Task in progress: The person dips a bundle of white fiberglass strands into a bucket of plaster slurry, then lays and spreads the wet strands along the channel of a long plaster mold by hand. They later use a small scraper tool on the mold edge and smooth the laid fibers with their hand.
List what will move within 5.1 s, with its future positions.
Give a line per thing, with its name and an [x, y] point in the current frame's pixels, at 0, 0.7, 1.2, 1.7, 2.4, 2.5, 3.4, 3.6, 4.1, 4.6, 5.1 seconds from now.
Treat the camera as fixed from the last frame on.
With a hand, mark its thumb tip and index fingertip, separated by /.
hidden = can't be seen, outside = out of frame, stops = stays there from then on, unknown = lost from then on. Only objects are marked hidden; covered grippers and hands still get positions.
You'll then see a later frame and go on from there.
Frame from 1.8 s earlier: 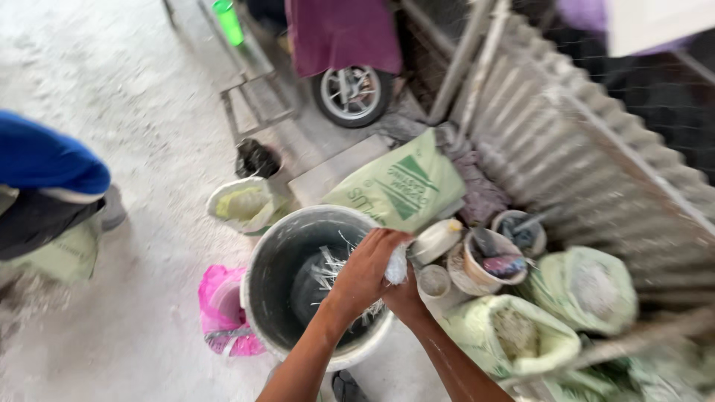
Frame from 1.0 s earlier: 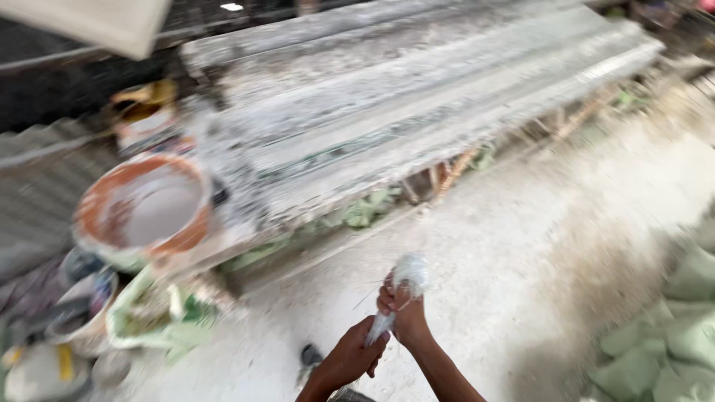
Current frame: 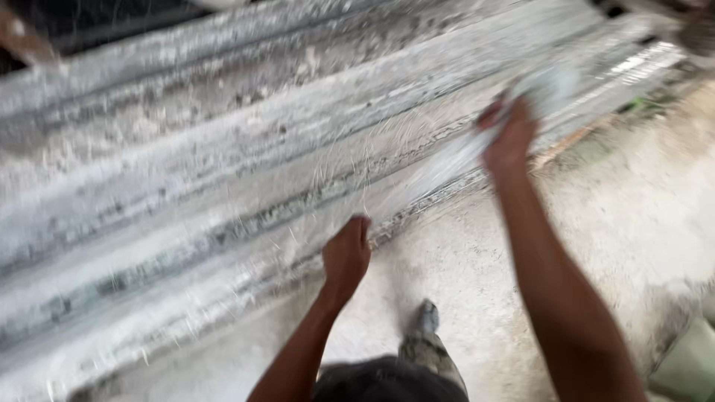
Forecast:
bundle of white fiberglass strands: [516, 109] [519, 97] [504, 123] [550, 90] [559, 89] [569, 75] [641, 39] [638, 60] [649, 44] [648, 35] [648, 52]
left hand: [368, 219]/[368, 218] [416, 195]/[413, 197] [468, 179]/[459, 177] [458, 173]/[440, 169] [540, 129]/[526, 132] [545, 135]/[540, 137] [501, 159]/[497, 157] [519, 149]/[495, 143] [509, 161]/[504, 158] [577, 119]/[573, 126] [619, 102]/[615, 109]
right hand: [524, 80]/[507, 86] [515, 84]/[504, 95] [504, 111]/[495, 106] [552, 73]/[533, 76] [556, 79]/[543, 78] [559, 76]/[550, 72] [663, 32]/[629, 40] [649, 52]/[615, 59] [659, 31]/[636, 37] [647, 31]/[625, 33] [658, 43]/[635, 40]

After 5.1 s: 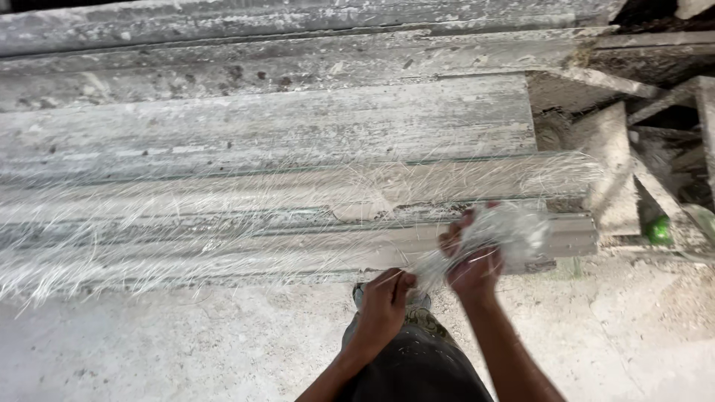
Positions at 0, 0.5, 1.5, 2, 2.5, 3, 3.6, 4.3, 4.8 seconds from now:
bundle of white fiberglass strands: [489, 232] [539, 243] [706, 186] [640, 227] [622, 234] outside outside outside outside
left hand: [412, 280]/[414, 282] [416, 276]/[406, 253] [460, 256]/[459, 259] [512, 267]/[511, 268] [540, 267]/[531, 274] [477, 253]/[456, 235] [540, 240]/[528, 241] [555, 243]/[547, 243] [563, 238]/[555, 208]
right hand: [498, 230]/[485, 206] [565, 240]/[538, 212] outside/[688, 160] [651, 198]/[631, 196] [665, 212]/[631, 204] outside outside outside outside

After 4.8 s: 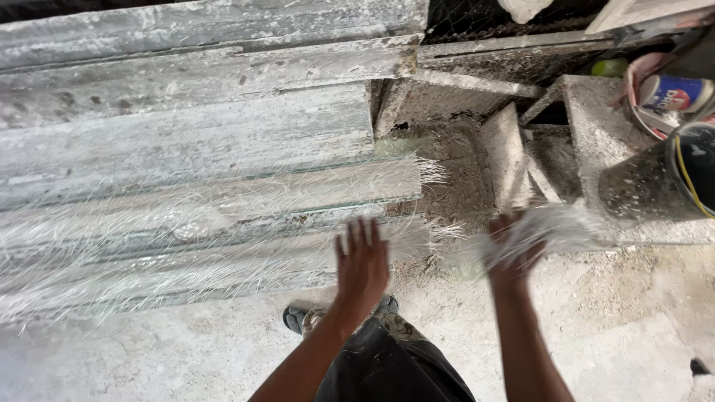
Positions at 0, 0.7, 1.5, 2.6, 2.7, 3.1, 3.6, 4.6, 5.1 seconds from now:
bundle of white fiberglass strands: [536, 232] [496, 188] [224, 218] outside outside outside outside outside hidden
left hand: [387, 239]/[373, 211] [263, 259]/[261, 262] [22, 302]/outside outside outside outside outside outside outside
right hand: [556, 214]/[526, 195] [510, 161]/[493, 153] [214, 191]/[205, 185] outside outside outside outside outside outside

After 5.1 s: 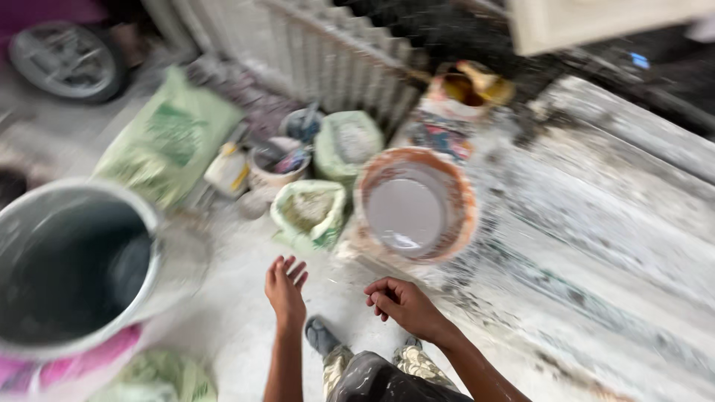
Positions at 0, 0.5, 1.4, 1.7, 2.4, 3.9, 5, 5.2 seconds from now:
metal scoop with black handle: [457, 215] [457, 215] [470, 214] [496, 211] [386, 206] [503, 222] [504, 231] [536, 244]
left hand: [277, 257]/[282, 249] [539, 268]/[544, 238] [463, 208]/[448, 195] [482, 218]/[480, 204] [397, 221]/[399, 193] [496, 216]/[489, 206] [504, 224]/[501, 213] [537, 236]/[534, 224]
right hand: [378, 296]/[369, 294] [562, 255]/[551, 253] [570, 295]/[561, 285] [570, 293]/[560, 283] [525, 276]/[513, 270] [608, 320]/[599, 310] [617, 343]/[606, 333] [634, 359]/[624, 348]

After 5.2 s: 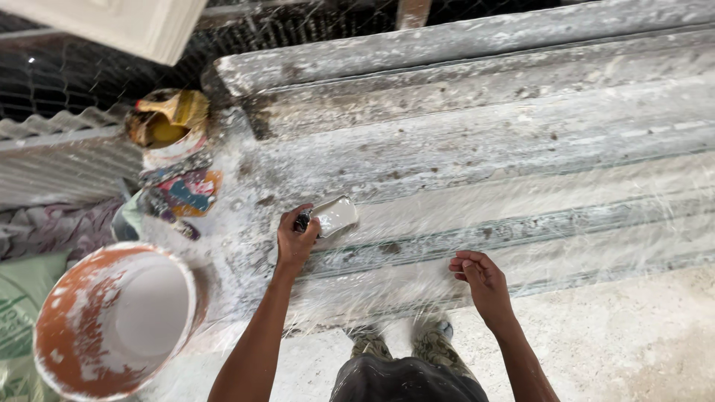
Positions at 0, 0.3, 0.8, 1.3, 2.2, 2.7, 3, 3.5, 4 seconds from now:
metal scoop with black handle: [332, 217] [392, 203] [531, 177] [666, 161] outside outside outside outside outside
left hand: [317, 216]/[314, 203] [381, 200]/[377, 188] [521, 172]/[511, 162] [658, 155]/[649, 147] outside outside outside outside outside
right hand: [467, 262]/[457, 256] [522, 269]/[512, 261] [697, 279]/[683, 269] outside outside outside outside outside outside

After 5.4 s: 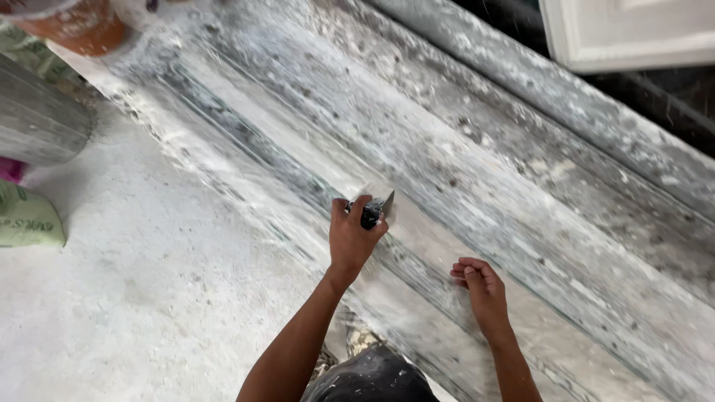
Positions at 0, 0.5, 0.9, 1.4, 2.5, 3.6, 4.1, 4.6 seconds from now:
metal scoop with black handle: [375, 203] [282, 126] [222, 78] [203, 59] [199, 43] outside [107, 37] outside
left hand: [383, 222]/[368, 197] [287, 142]/[276, 118] [231, 100]/[221, 73] [206, 78]/[199, 51] [192, 72]/[196, 44] outside [104, 36]/[107, 17] outside
right hand: [469, 268]/[460, 261] [395, 211]/[391, 205] [338, 176]/[337, 171] [326, 162]/[324, 158] [274, 165]/[277, 161] [243, 166]/[247, 160] [227, 157]/[232, 152] [234, 162]/[239, 156]

